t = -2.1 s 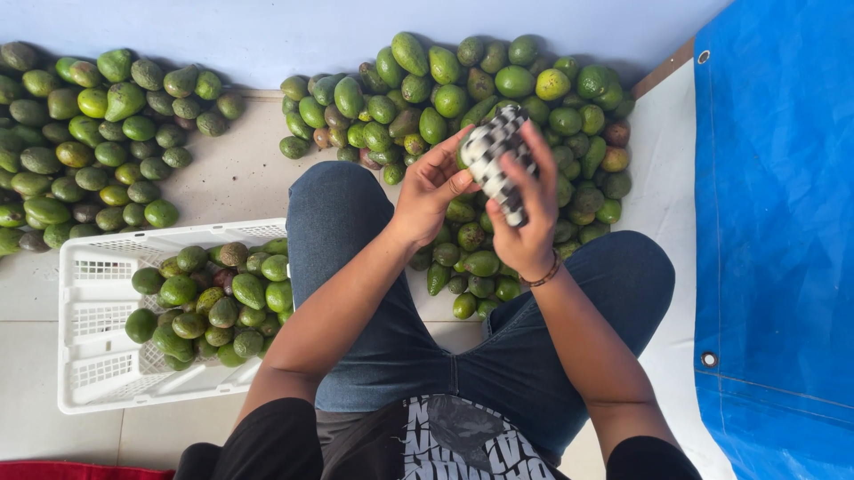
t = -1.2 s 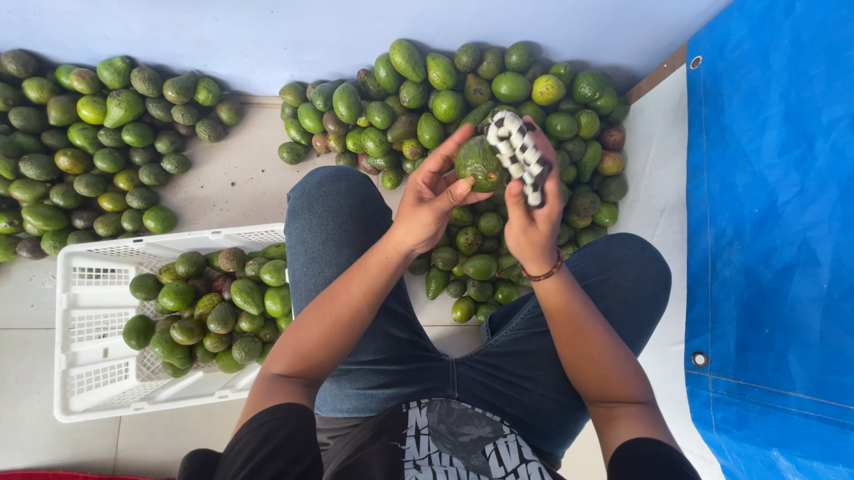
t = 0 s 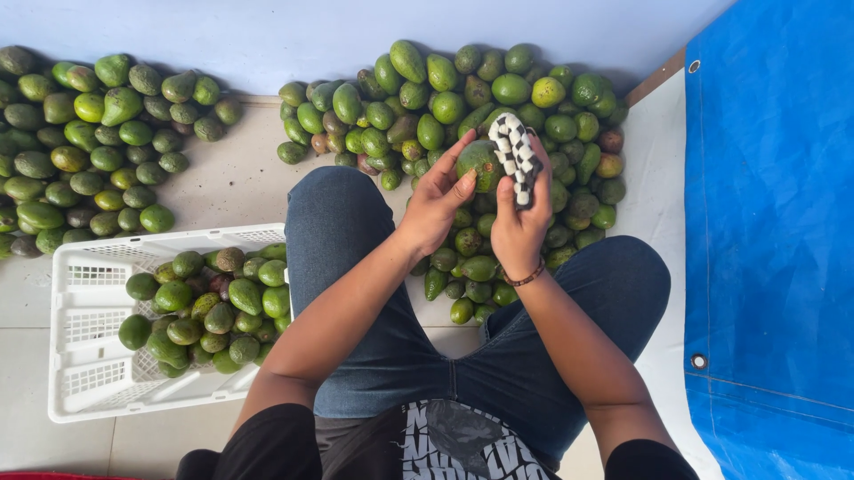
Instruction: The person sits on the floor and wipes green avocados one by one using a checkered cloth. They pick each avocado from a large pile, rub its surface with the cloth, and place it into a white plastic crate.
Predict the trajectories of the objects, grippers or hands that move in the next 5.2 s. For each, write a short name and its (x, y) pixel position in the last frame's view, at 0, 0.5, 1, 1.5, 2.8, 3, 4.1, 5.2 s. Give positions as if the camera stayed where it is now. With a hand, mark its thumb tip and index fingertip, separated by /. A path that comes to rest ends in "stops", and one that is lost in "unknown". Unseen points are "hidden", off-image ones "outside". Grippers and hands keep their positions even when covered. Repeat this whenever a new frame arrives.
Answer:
left hand: (475, 165)/(473, 125) (464, 165)/(469, 136) (453, 158)/(462, 145) (468, 166)/(473, 152) (472, 178)/(466, 145) (473, 177)/(468, 138) (485, 184)/(469, 133) (480, 179)/(469, 136)
right hand: (509, 179)/(529, 144) (506, 173)/(530, 139) (502, 183)/(522, 138) (505, 180)/(520, 139) (513, 190)/(523, 146) (517, 187)/(529, 144) (515, 167)/(540, 138) (501, 194)/(512, 152)

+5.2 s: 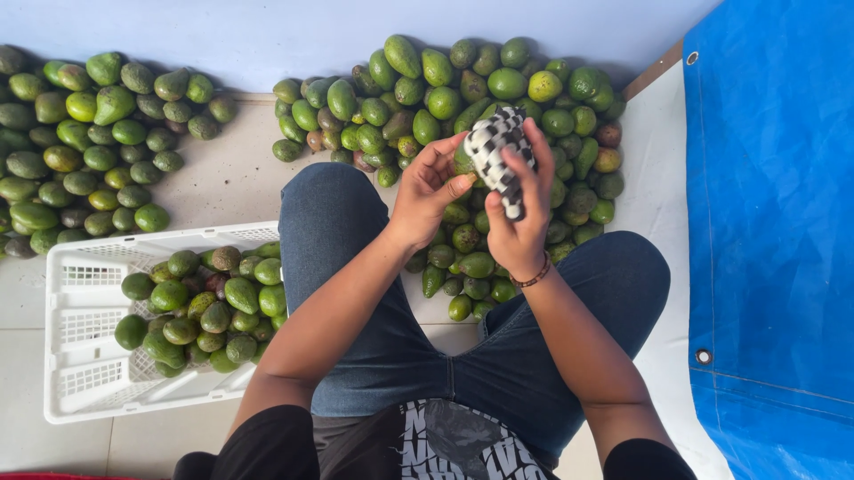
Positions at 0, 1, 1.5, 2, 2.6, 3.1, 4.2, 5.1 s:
black and white checkered cloth: (499, 156) (516, 141) (498, 157) (498, 157) (501, 157) (497, 154) (493, 160) (502, 154)
left hand: (473, 176)/(462, 132) (462, 163)/(471, 139) (469, 179)/(456, 137) (462, 165)/(461, 136) (473, 174)/(460, 123) (480, 177)/(461, 125) (473, 175)/(463, 124) (461, 164)/(460, 130)
right hand: (494, 191)/(505, 149) (516, 159)/(536, 128) (491, 194)/(500, 151) (491, 191)/(502, 149) (496, 188)/(516, 145) (496, 181)/(511, 138) (480, 205)/(492, 161) (502, 189)/(516, 146)

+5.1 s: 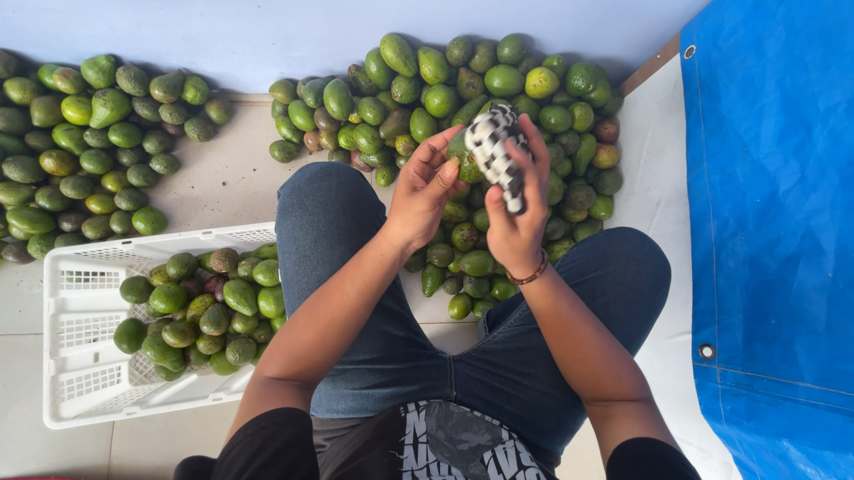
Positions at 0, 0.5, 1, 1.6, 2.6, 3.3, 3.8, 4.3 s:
black and white checkered cloth: (498, 151) (513, 139) (510, 147) (500, 155) (477, 168) (515, 145) (517, 135) (510, 148)
left hand: (457, 161)/(456, 127) (477, 178)/(462, 122) (468, 172)/(455, 126) (455, 161)/(459, 131) (449, 160)/(452, 137) (472, 177)/(457, 128) (478, 181)/(466, 129) (469, 176)/(464, 130)
right hand: (498, 186)/(512, 142) (515, 166)/(535, 133) (513, 171)/(527, 126) (492, 196)/(511, 149) (461, 211)/(467, 173) (511, 167)/(531, 128) (522, 157)/(540, 125) (514, 178)/(525, 131)

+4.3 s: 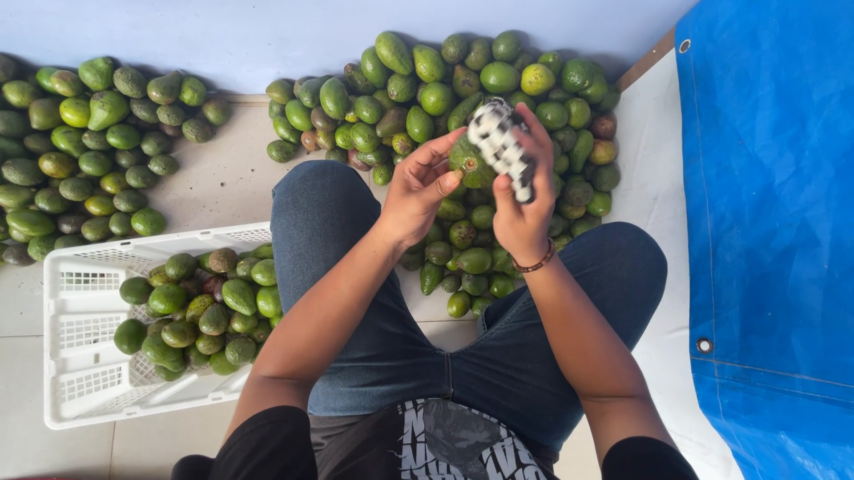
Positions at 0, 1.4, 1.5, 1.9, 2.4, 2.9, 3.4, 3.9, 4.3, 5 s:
green avocado: (472, 159) (462, 155) (472, 156) (457, 142) (458, 138) (472, 158) (475, 165) (470, 166) (466, 158) (462, 147)
black and white checkered cloth: (502, 145) (491, 150) (505, 145) (480, 160) (480, 160) (499, 148) (508, 146) (499, 150) (479, 163) (475, 166)
left hand: (462, 174)/(457, 129) (460, 170)/(451, 123) (464, 175)/(455, 126) (451, 171)/(447, 132) (450, 164)/(450, 120) (457, 166)/(456, 123) (448, 162)/(466, 133) stops
right hand: (506, 175)/(516, 128) (490, 189)/(499, 143) (508, 173)/(518, 129) (473, 207)/(480, 166) (470, 210)/(475, 168) (499, 184)/(519, 134) (505, 173)/(522, 129) (500, 182)/(515, 133) (472, 201)/(476, 169) (469, 214)/(473, 178)

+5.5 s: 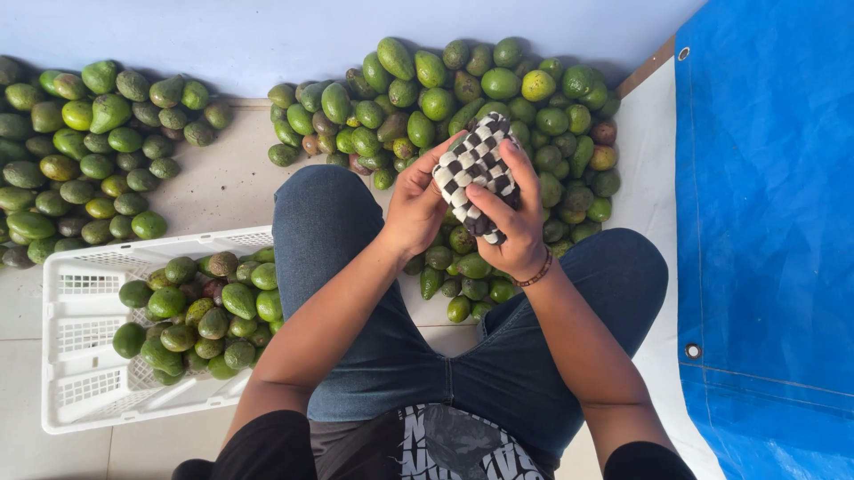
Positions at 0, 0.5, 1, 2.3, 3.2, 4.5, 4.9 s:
black and white checkered cloth: (476, 171) (478, 170) (507, 156) (484, 148) (503, 144) (497, 150) (512, 136)
left hand: (449, 171)/(461, 135) (446, 165)/(460, 134) (464, 182)/(458, 128) (459, 160)/(456, 130) (464, 154)/(469, 126) (450, 149)/(457, 117) (486, 171)/(469, 130)
right hand: (468, 214)/(468, 187) (470, 216)/(473, 182) (503, 188)/(520, 135) (479, 177)/(492, 138) (501, 166)/(516, 126) (494, 180)/(506, 136) (509, 152)/(526, 124)

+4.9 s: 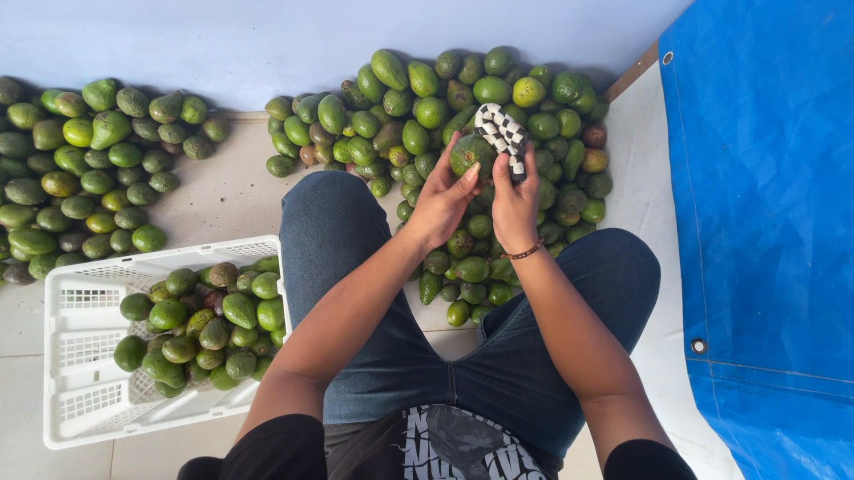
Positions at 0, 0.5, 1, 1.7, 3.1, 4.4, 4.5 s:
green avocado: (472, 157) (479, 158) (466, 152) (473, 157) (484, 182) (467, 167) (468, 166)
black and white checkered cloth: (502, 136) (508, 136) (493, 144) (503, 138) (495, 154) (491, 148) (491, 147)
left hand: (478, 171)/(461, 132) (483, 169)/(469, 126) (458, 160)/(458, 133) (472, 167)/(461, 126) (498, 215)/(455, 121) (481, 184)/(418, 112) (479, 184)/(416, 113)
right hand: (500, 151)/(515, 125) (508, 150)/(522, 122) (496, 170)/(503, 128) (504, 161)/(512, 126) (500, 173)/(494, 139) (493, 161)/(496, 135) (492, 161)/(497, 132)

